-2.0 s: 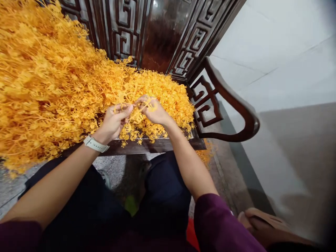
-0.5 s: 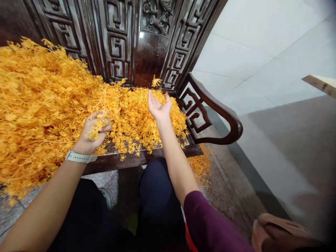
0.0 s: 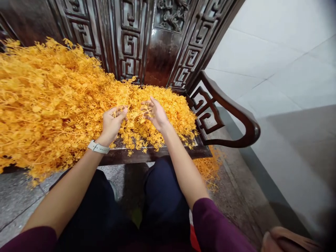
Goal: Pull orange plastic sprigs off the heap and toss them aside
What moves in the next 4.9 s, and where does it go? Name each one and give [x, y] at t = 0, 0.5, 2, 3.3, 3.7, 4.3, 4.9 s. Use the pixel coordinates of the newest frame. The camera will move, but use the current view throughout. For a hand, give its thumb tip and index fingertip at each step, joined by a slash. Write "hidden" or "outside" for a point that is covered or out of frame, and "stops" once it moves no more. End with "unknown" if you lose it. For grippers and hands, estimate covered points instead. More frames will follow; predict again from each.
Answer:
orange plastic branched sprig: [124, 103] [116, 103] [116, 96] [120, 104] [123, 105] [136, 107] [137, 106]
left hand: [128, 109]/[127, 109] [125, 105]/[125, 106] [125, 101]/[123, 104] [116, 100]/[117, 108] [128, 109]/[127, 116] [140, 114]/[135, 119] [140, 113]/[134, 119]
right hand: [150, 94]/[143, 103] [135, 126]/[134, 124] [122, 154]/[118, 158] [151, 116]/[148, 112] [146, 102]/[141, 106] [151, 104]/[149, 104] [155, 104]/[153, 105]

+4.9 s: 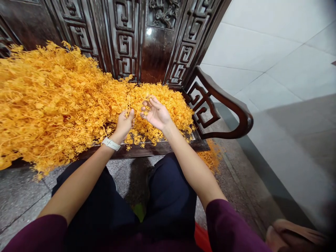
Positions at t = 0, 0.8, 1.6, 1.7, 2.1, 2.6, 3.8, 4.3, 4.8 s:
orange plastic branched sprig: [132, 102] [132, 109] [138, 109] [109, 98] [107, 108] [177, 147] hidden hidden hidden
left hand: [136, 108]/[131, 114] [132, 111]/[127, 125] [133, 109]/[126, 122] [112, 101]/[109, 116] [109, 103]/[119, 109] [183, 171]/[182, 148] [106, 161]/[110, 153] [107, 112]/[103, 112] [94, 89]/[91, 92]
right hand: [149, 98]/[147, 99] [178, 96]/[182, 106] [170, 86]/[174, 98] [207, 84]/[212, 97] [198, 91]/[191, 95] [172, 147]/[167, 132] [154, 172]/[152, 182] [143, 178]/[143, 182] [145, 181]/[143, 185]

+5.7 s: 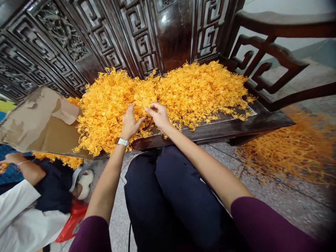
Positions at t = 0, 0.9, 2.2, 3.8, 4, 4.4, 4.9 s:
long orange plastic branched sprig: [144, 100] [215, 82] [197, 120] [203, 128] [204, 122] [210, 156] [201, 141]
small orange plastic floret: hidden hidden hidden hidden [229, 111] [250, 83] [300, 17]
left hand: [145, 117]/[136, 105] [152, 110]/[150, 101] [182, 113]/[182, 113] [193, 126]/[185, 127] [193, 132]/[184, 135] [194, 147]/[187, 150] [195, 145]/[189, 151]
right hand: [146, 106]/[150, 111] [227, 79]/[221, 91] [223, 108]/[200, 111] [229, 105]/[227, 111] [224, 111]/[221, 113] [248, 122]/[245, 127] [250, 111]/[251, 100]

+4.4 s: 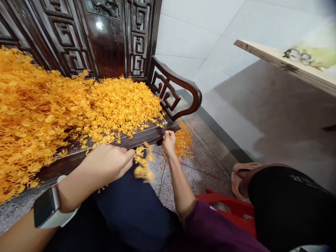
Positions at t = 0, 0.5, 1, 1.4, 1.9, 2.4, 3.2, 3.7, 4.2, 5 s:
long orange plastic branched sprig: [143, 161] [136, 148] [133, 148] [145, 135] [138, 150] [130, 149] [136, 151] [136, 156] [129, 149] [145, 145]
small orange plastic floret: [161, 103] [174, 73] hidden hidden hidden hidden hidden hidden hidden hidden
small orange plastic floret: hidden hidden hidden [171, 122] [199, 119] [171, 70] hidden hidden hidden hidden
small orange plastic floret: hidden hidden hidden hidden hidden hidden hidden [199, 118] [189, 105] hidden
left hand: [130, 156]/[124, 161] [130, 154]/[126, 160] [129, 143]/[133, 137] [129, 144]/[122, 151] [132, 158]/[131, 160] [124, 153]/[123, 157] [119, 157]/[125, 157] [121, 161]/[124, 167] [122, 151]/[117, 158] [127, 155]/[129, 155]
right hand: [163, 129]/[162, 133] [162, 122]/[162, 114] [135, 141]/[135, 141] [172, 121]/[172, 127] [199, 108]/[197, 119] [176, 117]/[142, 124] [137, 136]/[138, 140] [202, 109]/[197, 117] [198, 116]/[193, 111] [161, 126]/[161, 138]

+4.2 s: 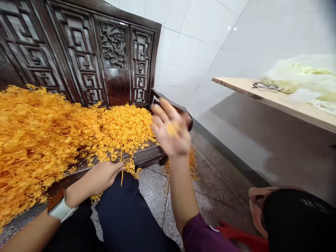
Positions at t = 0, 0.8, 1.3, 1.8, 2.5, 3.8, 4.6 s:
long orange plastic branched sprig: [129, 167] [142, 163] [140, 162] [130, 161] [127, 160] [124, 165] [133, 173]
left hand: [123, 168]/[118, 175] [126, 172]/[128, 172] [131, 175]/[131, 175] [127, 164]/[126, 162] [123, 157]/[126, 155] [125, 158]/[126, 160] [131, 165]/[126, 163]
right hand: [179, 138]/[176, 134] [155, 146]/[157, 157] [181, 124]/[181, 138] [157, 120]/[144, 123] [129, 154]/[128, 144] [157, 128]/[142, 125] [152, 169]/[154, 173]

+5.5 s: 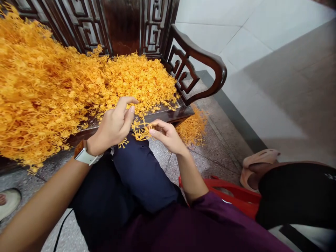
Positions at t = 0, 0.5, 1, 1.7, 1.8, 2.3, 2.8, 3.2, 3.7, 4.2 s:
long orange plastic branched sprig: [141, 130] [161, 115] [159, 117] [140, 130] [138, 140] [138, 141] [163, 127] [179, 121] [160, 155] [170, 134]
small orange plastic floret: hidden hidden hidden hidden hidden hidden hidden [184, 112] [140, 69] hidden
left hand: [134, 111]/[136, 104] [143, 120]/[138, 116] [150, 123]/[151, 106] [139, 100]/[133, 107] [107, 80]/[111, 91] [138, 55]/[133, 38] [167, 93]/[168, 104] [196, 109]/[187, 111] [143, 62]/[149, 68] [156, 90]/[160, 99]
right hand: [149, 131]/[147, 130] [173, 112]/[175, 115] [162, 116]/[164, 119] [145, 131]/[142, 136] [140, 143]/[136, 151] [129, 158]/[122, 157] [172, 123]/[169, 124] [189, 116]/[187, 119] [130, 183]/[128, 186] [176, 118]/[177, 118]

